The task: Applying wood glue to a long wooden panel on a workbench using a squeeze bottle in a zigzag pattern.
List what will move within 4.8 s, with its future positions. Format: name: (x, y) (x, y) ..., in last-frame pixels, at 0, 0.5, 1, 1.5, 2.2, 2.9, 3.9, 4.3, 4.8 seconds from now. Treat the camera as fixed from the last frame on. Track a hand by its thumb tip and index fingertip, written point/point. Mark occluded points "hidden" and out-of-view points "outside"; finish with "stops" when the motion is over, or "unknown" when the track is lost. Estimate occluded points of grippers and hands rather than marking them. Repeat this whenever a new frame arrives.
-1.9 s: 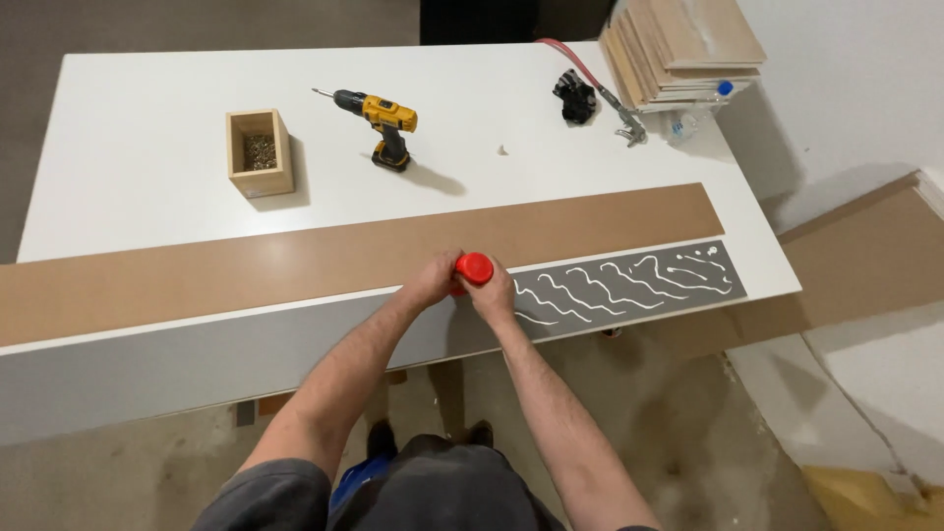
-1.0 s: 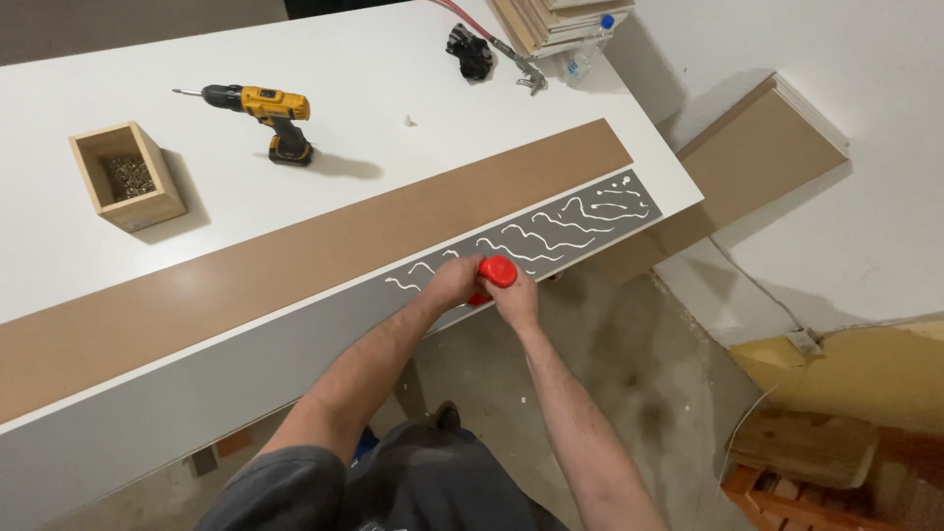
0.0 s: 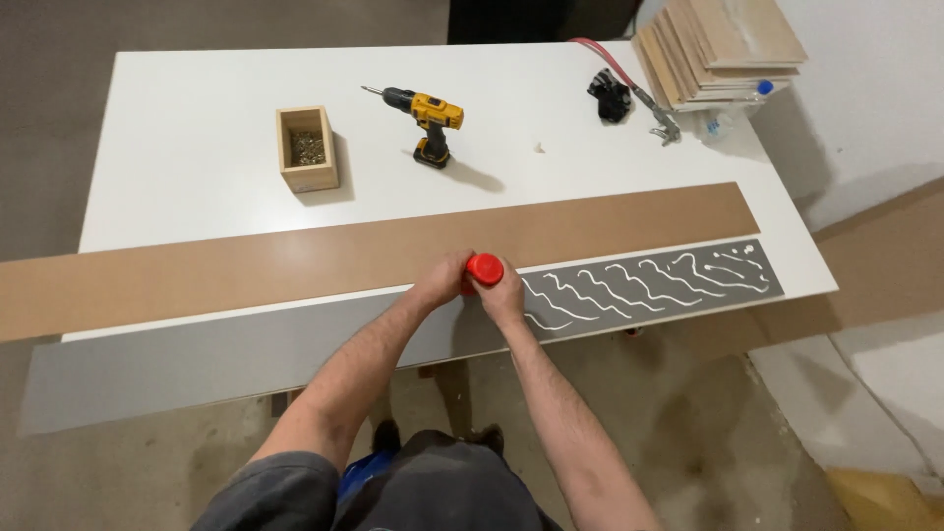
red glue squeeze bottle: (481, 273) (518, 302) (563, 319) (466, 277) (449, 286) (516, 321) (387, 275) (420, 294) (461, 316)
left hand: (476, 283)/(472, 273) (509, 309)/(510, 293) (550, 325)/(553, 311) (457, 285)/(456, 273) (442, 297)/(440, 284) (506, 327)/(508, 314) (377, 286)/(377, 274) (411, 304)/(410, 289) (449, 321)/(453, 307)
right hand: (470, 278)/(487, 263) (504, 301)/(521, 289) (552, 319)/(570, 308) (453, 284)/(470, 264) (433, 287)/(453, 274) (500, 322)/(523, 311) (371, 279)/(391, 264) (404, 293)/(426, 282) (444, 313)/(469, 301)

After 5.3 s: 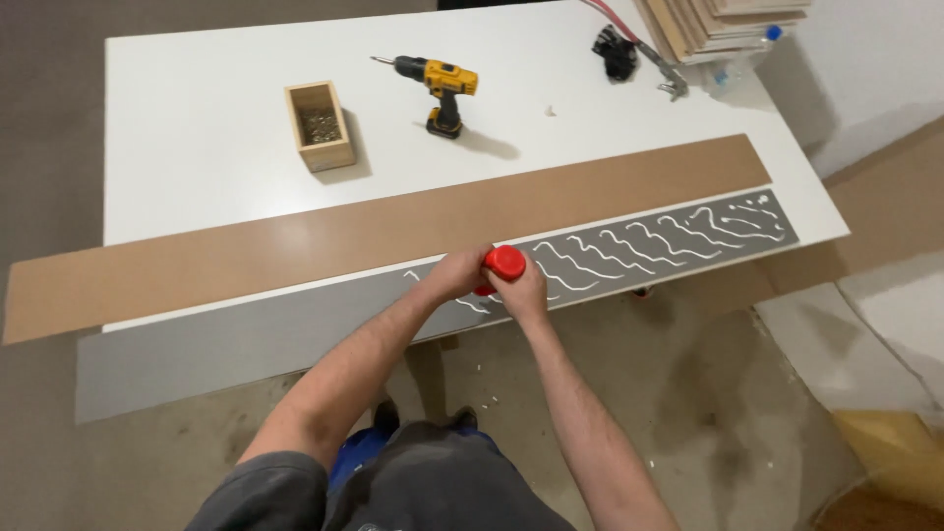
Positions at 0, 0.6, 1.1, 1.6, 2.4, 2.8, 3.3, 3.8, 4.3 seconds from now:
red glue squeeze bottle: (500, 267) (389, 254) (429, 269) (470, 294) (357, 271) (353, 267) (391, 293) (441, 302) (334, 274)
left hand: (489, 280)/(490, 267) (385, 269)/(380, 256) (423, 283)/(421, 267) (463, 303)/(464, 288) (346, 284)/(348, 266) (346, 279)/(343, 265) (383, 296)/(384, 285) (437, 314)/(435, 297) (320, 284)/(321, 269)
right hand: (487, 273)/(505, 256) (372, 260)/(390, 243) (409, 270)/(431, 256) (454, 295)/(477, 283) (342, 280)/(360, 259) (336, 270)/(357, 255) (373, 293)/(398, 280) (426, 305)/(449, 289) (316, 285)/(338, 262)

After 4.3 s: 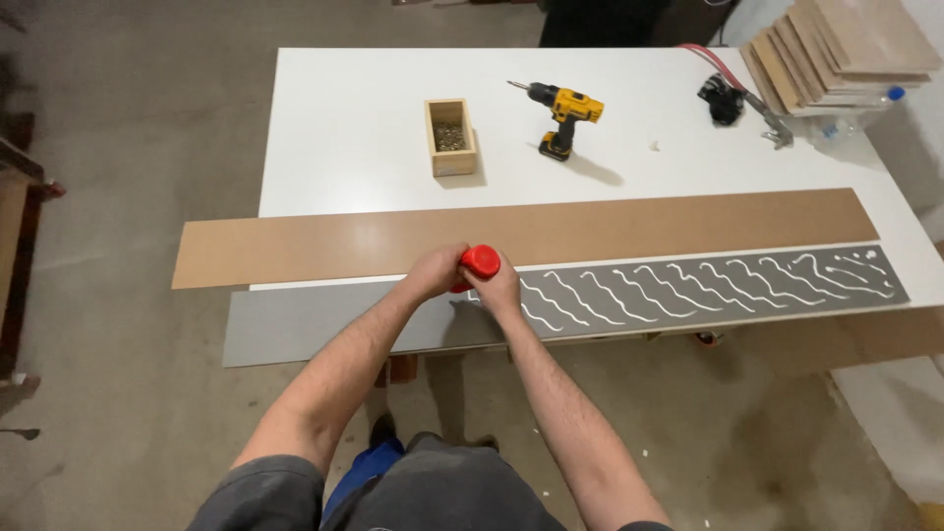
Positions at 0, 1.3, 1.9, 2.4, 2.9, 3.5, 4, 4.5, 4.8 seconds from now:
red glue squeeze bottle: (476, 267) (503, 302) (499, 283) (393, 260) (419, 275) (472, 308) (427, 276) (354, 262) (369, 272)
left hand: (464, 274)/(465, 261) (493, 311)/(497, 296) (486, 296)/(490, 280) (379, 271)/(383, 258) (404, 285)/(410, 270) (462, 315)/(465, 303) (417, 289)/(418, 270) (342, 274)/(348, 258) (356, 281)/(363, 266)
right hand: (461, 274)/(481, 257) (488, 299)/(511, 293) (484, 288)/(505, 271) (376, 268)/(397, 253) (399, 275)/(423, 265) (456, 306)/(480, 297) (403, 280)/(431, 266) (336, 266)/(358, 256) (350, 274)/(372, 264)

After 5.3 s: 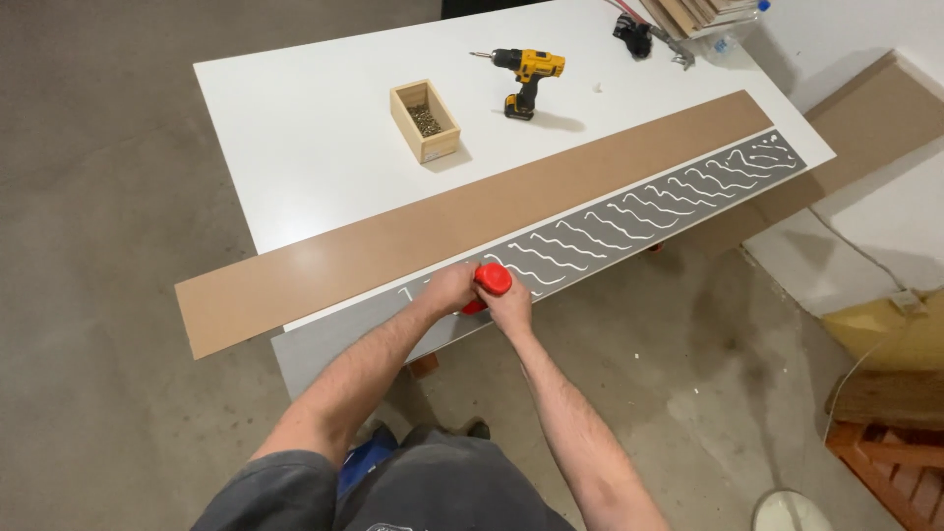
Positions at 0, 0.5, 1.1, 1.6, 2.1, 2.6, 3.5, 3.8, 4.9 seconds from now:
red glue squeeze bottle: (488, 283) (504, 272) (382, 280) (402, 283) (449, 302) (479, 298) (353, 290) (376, 295) (369, 308)
left hand: (476, 291)/(478, 283) (494, 285)/(493, 270) (371, 294)/(372, 279) (390, 294)/(392, 278) (433, 312)/(439, 300) (469, 313)/(471, 293) (339, 302)/(343, 286) (363, 306)/(366, 291) (359, 324)/(357, 307)
right hand: (475, 286)/(493, 273) (490, 277)/(504, 260) (367, 291)/(384, 274) (384, 288)/(403, 274) (433, 307)/(451, 291) (465, 304)/(482, 287) (335, 296)/(354, 283) (358, 301)/(379, 288) (349, 319)/(371, 297)

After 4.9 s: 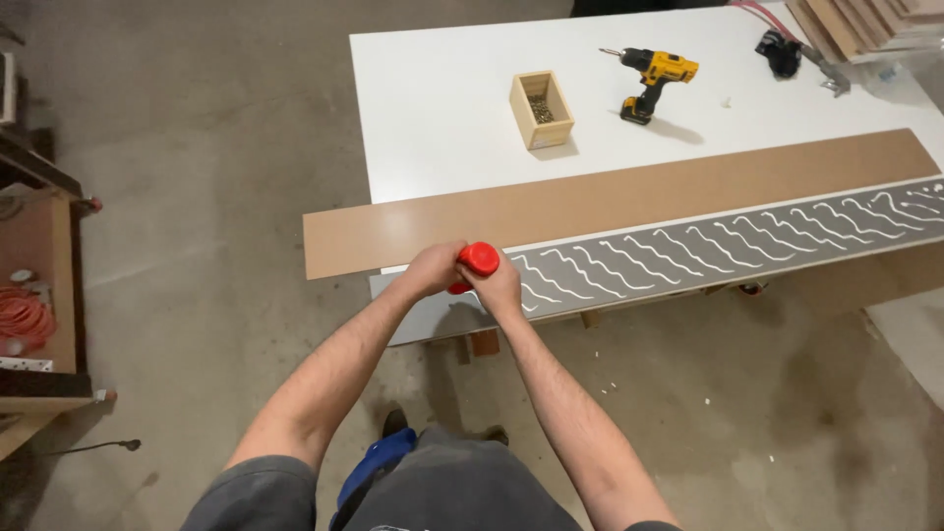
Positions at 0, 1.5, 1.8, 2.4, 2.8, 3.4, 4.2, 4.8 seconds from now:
red glue squeeze bottle: (475, 264) (506, 294) (485, 275) (388, 250) (408, 263) (467, 294) (380, 263) (408, 281)
left hand: (463, 276)/(465, 261) (491, 303)/(496, 289) (473, 288)/(476, 271) (378, 263)/(381, 246) (395, 274)/(400, 258) (451, 300)/(459, 288) (370, 275)/(374, 257) (392, 288)/(402, 274)
right hand: (457, 270)/(479, 255) (488, 296)/(508, 287) (466, 278)/(489, 267) (371, 251)/(392, 246) (390, 261)/(411, 258) (447, 294)/(468, 285) (362, 262)/(385, 255) (388, 278)/(412, 273)

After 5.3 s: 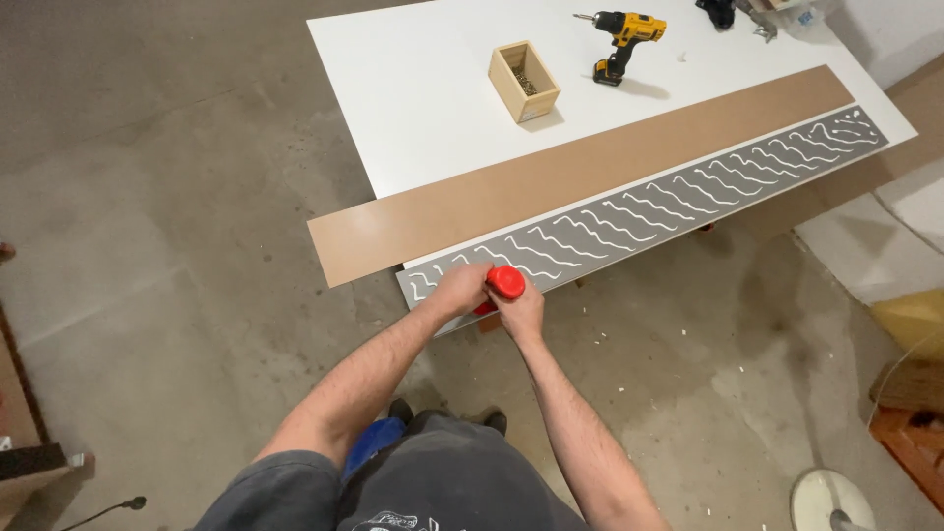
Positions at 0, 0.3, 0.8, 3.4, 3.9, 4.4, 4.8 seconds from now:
red glue squeeze bottle: (501, 286) (473, 284) (462, 294) (942, 182) outside outside (926, 67)
left hand: (484, 296)/(489, 281) (459, 295)/(465, 277) (448, 307)/(449, 290) unknown
right hand: (484, 290)/(503, 278) (454, 286)/(476, 271) (445, 298)/(463, 286) outside outside outside (923, 66)/(918, 68)

